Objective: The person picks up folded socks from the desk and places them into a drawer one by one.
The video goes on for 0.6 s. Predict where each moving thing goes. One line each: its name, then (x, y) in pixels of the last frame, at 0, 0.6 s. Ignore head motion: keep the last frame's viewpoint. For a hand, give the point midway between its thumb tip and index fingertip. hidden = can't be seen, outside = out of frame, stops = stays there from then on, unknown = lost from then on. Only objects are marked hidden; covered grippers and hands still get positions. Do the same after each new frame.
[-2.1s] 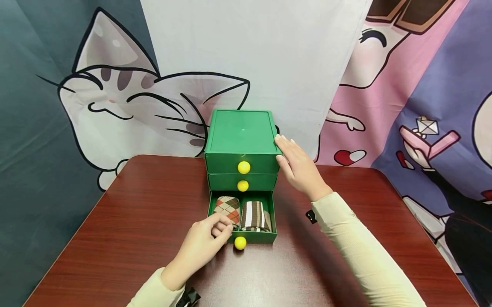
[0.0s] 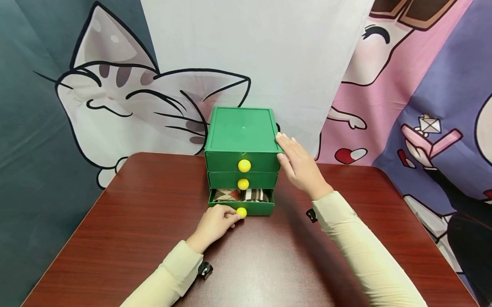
left hand: (239, 220) (239, 205)

